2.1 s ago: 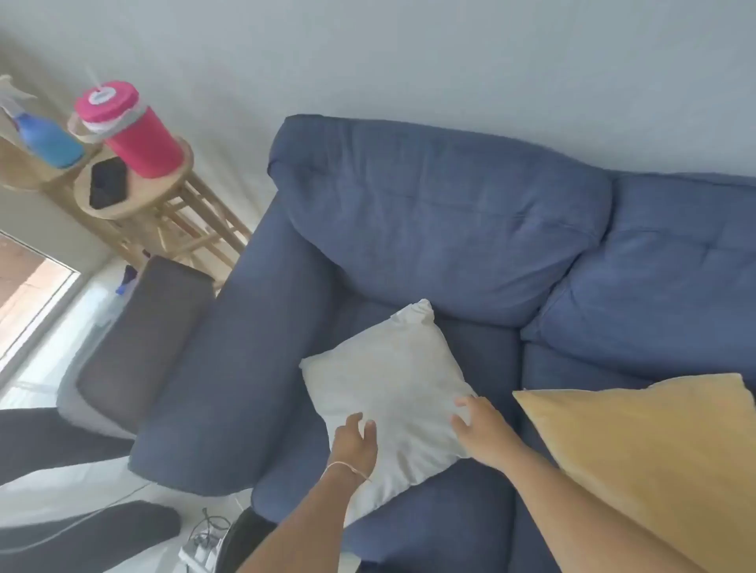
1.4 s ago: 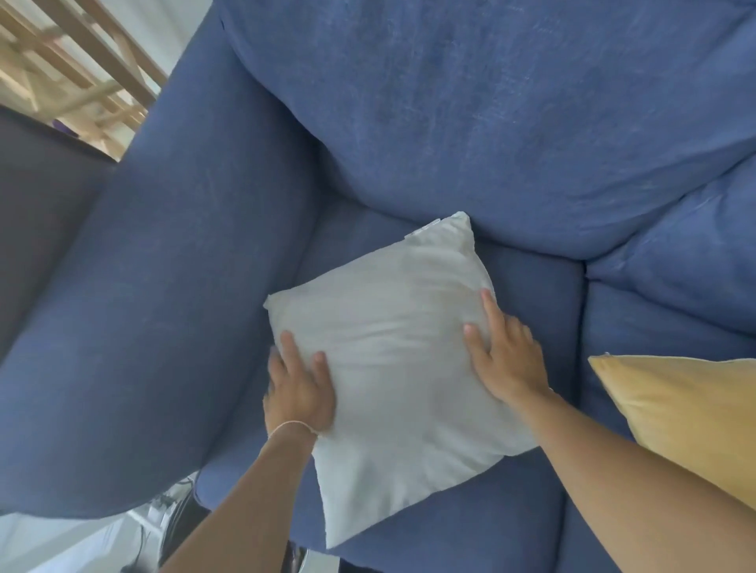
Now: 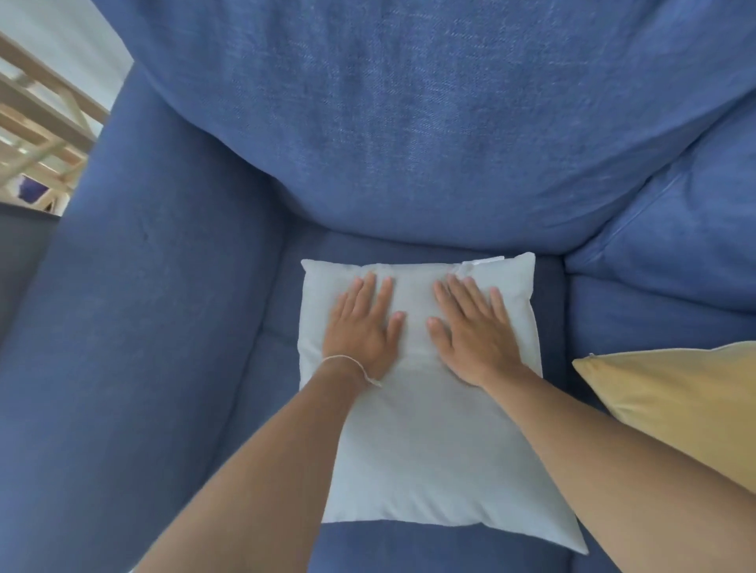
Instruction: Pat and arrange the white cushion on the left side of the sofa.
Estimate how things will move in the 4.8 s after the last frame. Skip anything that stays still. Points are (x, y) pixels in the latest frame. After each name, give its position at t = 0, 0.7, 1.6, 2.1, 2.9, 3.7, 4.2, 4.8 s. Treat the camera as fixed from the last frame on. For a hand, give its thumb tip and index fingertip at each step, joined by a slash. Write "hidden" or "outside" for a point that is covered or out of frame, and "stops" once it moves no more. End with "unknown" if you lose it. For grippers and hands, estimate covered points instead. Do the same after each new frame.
white cushion: (423, 390) (420, 399) (415, 396) (419, 392) (442, 251) (455, 219) (449, 220) (443, 233)
left hand: (399, 312)/(385, 277) (394, 383)/(368, 339) (361, 419)/(327, 384) (320, 317)/(288, 319) (299, 116)/(310, 155) (278, 136)/(299, 132) (315, 225)/(315, 244) (321, 314)/(318, 326)
right hand: (434, 315)/(439, 280) (474, 376)/(484, 339) (473, 414)/(474, 370) (498, 312)/(526, 295) (662, 116)/(640, 114) (700, 123)/(665, 126) (583, 270)/(565, 276) (560, 319)/(544, 336)

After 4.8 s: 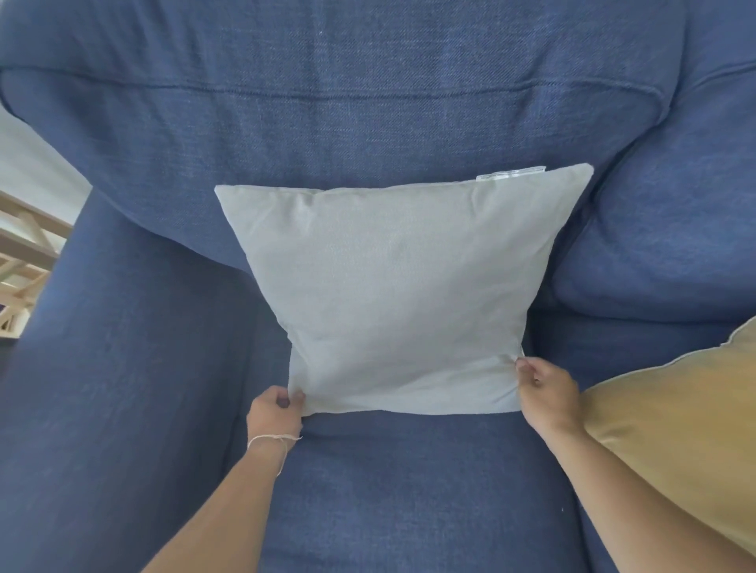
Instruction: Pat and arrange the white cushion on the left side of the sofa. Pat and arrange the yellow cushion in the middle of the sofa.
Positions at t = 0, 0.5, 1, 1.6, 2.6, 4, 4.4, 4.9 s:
white cushion: (404, 295) (387, 300) (374, 311) (379, 306) (353, 302) stops
yellow cushion: (697, 431) (697, 431) (697, 431) (697, 431) (697, 431) outside outside outside
left hand: (298, 394)/(297, 407) (282, 426)/(286, 438) (280, 439)/(284, 446) (220, 250)/(249, 279) (418, 283)/(410, 255) outside outside outside
right hand: (527, 360)/(517, 378) (558, 422)/(536, 413) (510, 404)/(500, 410) (506, 235)/(497, 271) (637, 242)/(616, 233) outside outside outside

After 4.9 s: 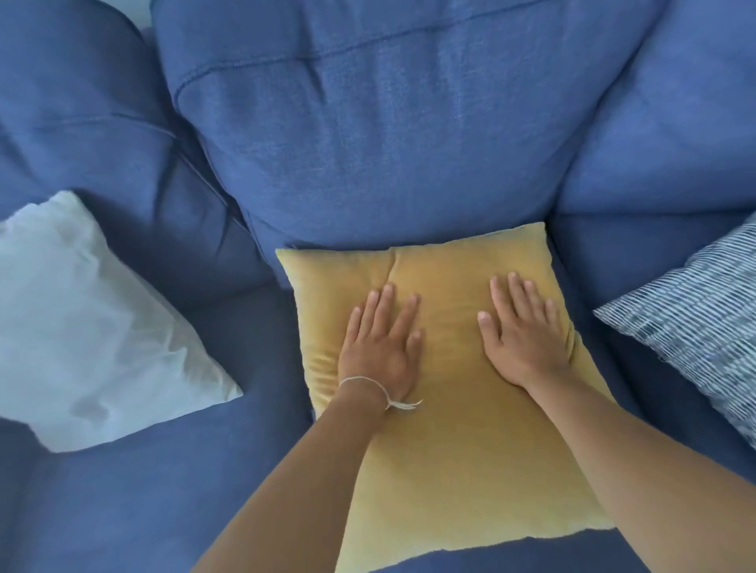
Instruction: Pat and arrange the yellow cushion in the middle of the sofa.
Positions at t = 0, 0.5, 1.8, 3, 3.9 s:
yellow cushion: (449, 390) (443, 391) (415, 301) (415, 211) (415, 225)
left hand: (420, 323)/(413, 286) (327, 362)/(314, 341) (244, 207)/(261, 209) (174, 102)/(218, 145) (313, 346)/(317, 358)
right hand: (479, 305)/(491, 272) (539, 322)/(550, 297) (570, 139)/(551, 157) (638, 1)/(600, 53) (563, 317)/(560, 312)

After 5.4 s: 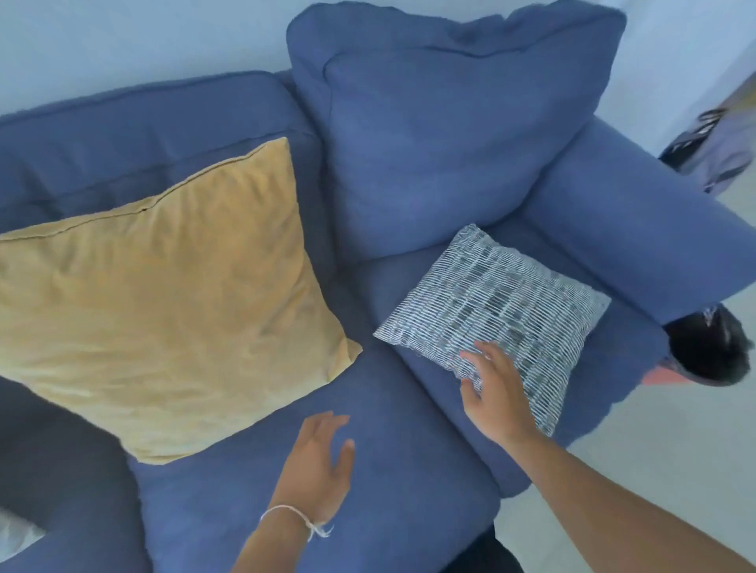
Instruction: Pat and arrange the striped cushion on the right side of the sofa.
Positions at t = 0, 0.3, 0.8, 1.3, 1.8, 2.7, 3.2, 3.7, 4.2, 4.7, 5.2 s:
striped cushion: (499, 321) (499, 321) (500, 313) (497, 318) (496, 322) (496, 329) (498, 319) (489, 240) (491, 211) (487, 213) (466, 233)
left hand: (350, 439)/(349, 415) (438, 349)/(412, 350) (465, 268)/(440, 263) (504, 266)/(477, 247) (512, 276)/(490, 257) (484, 320)/(463, 299) (438, 240)/(435, 271) (428, 179)/(433, 187) (407, 153)/(422, 150) (432, 155)/(435, 179) (434, 282)/(439, 281)
right hand: (466, 384)/(463, 360) (505, 308)/(502, 292) (562, 273)/(571, 267) (519, 259)/(511, 240) (516, 264)/(508, 244) (562, 296)/(548, 283) (549, 217)/(542, 244) (580, 147)/(572, 176) (574, 114)/(587, 128) (572, 137)/(559, 150) (566, 248)/(557, 241)

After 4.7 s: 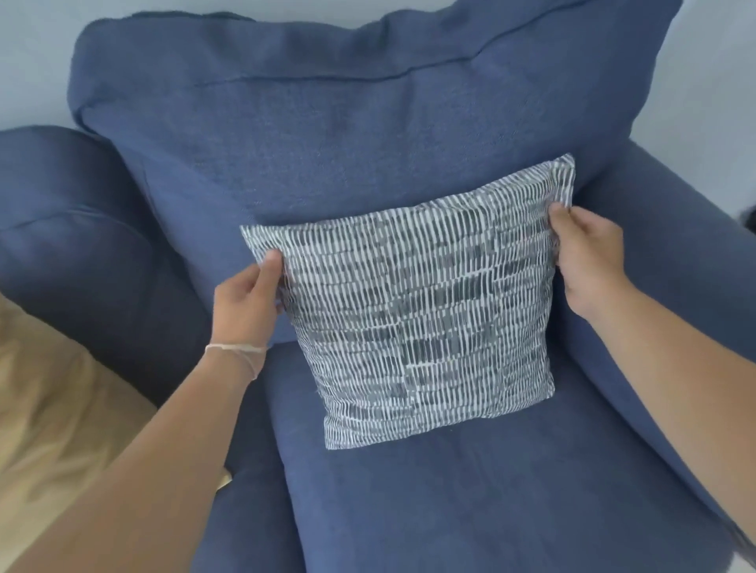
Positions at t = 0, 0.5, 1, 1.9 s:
left hand: (275, 247)/(290, 279) (328, 404)/(333, 405) (344, 432)/(336, 449) (317, 350)/(318, 369)
right hand: (553, 204)/(533, 223) (550, 369)/(542, 350) (549, 390)/(547, 391) (549, 294)/(533, 296)

